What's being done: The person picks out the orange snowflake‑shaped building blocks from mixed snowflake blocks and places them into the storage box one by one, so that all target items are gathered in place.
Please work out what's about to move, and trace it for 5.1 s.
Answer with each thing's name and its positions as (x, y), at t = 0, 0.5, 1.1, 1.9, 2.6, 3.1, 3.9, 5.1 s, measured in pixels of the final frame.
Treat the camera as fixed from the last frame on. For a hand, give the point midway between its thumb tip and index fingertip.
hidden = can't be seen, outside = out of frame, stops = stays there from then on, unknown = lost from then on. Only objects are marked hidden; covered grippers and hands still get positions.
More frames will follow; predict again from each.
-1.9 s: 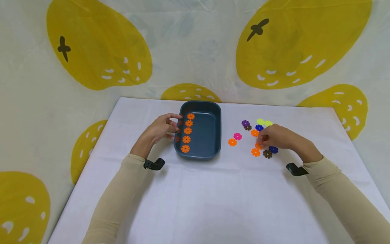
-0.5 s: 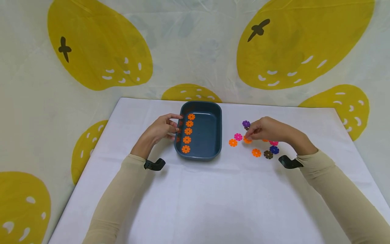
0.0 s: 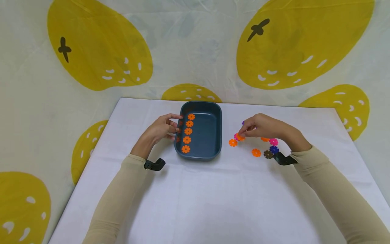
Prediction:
orange snowflake block: (240, 137) (232, 133) (217, 134) (203, 139) (198, 147) (196, 150) stops
right hand: (245, 137) (238, 134) (224, 134) (209, 140) (202, 148) (203, 145) (226, 136) (240, 143)

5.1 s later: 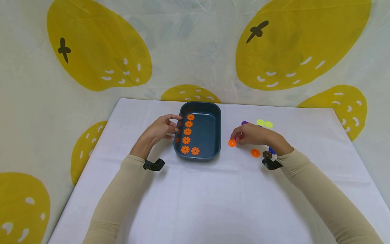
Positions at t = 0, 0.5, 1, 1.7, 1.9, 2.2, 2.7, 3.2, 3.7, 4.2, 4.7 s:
orange snowflake block: (232, 143) (232, 143) (232, 143) (232, 144) (232, 143) (232, 144) (232, 145) (232, 147) (228, 143) (224, 141) (214, 136)
right hand: (239, 143) (238, 143) (238, 144) (238, 144) (238, 144) (238, 144) (239, 147) (238, 148) (235, 143) (230, 138) (221, 135)

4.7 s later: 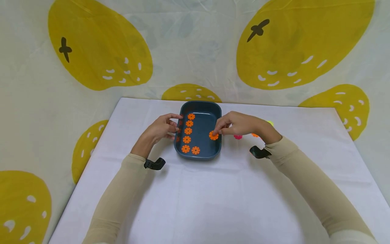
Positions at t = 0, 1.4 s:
orange snowflake block: (214, 136) (198, 139)
right hand: (221, 134) (204, 138)

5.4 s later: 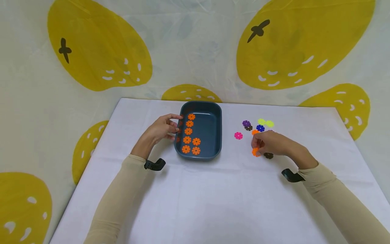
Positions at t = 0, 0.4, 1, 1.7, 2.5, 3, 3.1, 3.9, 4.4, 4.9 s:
orange snowflake block: (256, 152) (257, 153) (254, 154) (245, 146) (232, 137) (223, 132) (221, 131) (207, 129) (201, 129) (199, 132)
right hand: (260, 153) (262, 154) (259, 153) (250, 146) (238, 138) (229, 133) (228, 133) (213, 131) (207, 131) (203, 133)

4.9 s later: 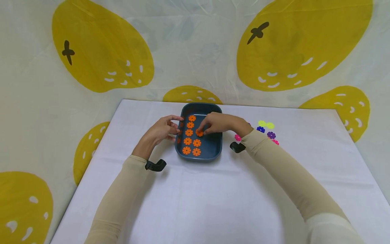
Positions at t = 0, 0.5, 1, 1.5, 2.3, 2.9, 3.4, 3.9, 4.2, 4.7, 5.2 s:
right hand: (204, 134) (202, 134) (204, 131) (212, 125) (234, 126) (248, 131) (254, 133) (260, 134) stops

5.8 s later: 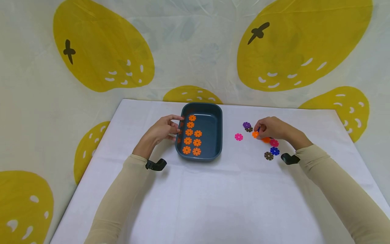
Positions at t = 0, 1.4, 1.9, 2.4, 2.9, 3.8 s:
orange snowflake block: (256, 134) (257, 136) (257, 138) (250, 137) (241, 134) (226, 129)
right hand: (260, 136) (263, 136) (261, 139) (255, 137) (246, 135) (233, 129)

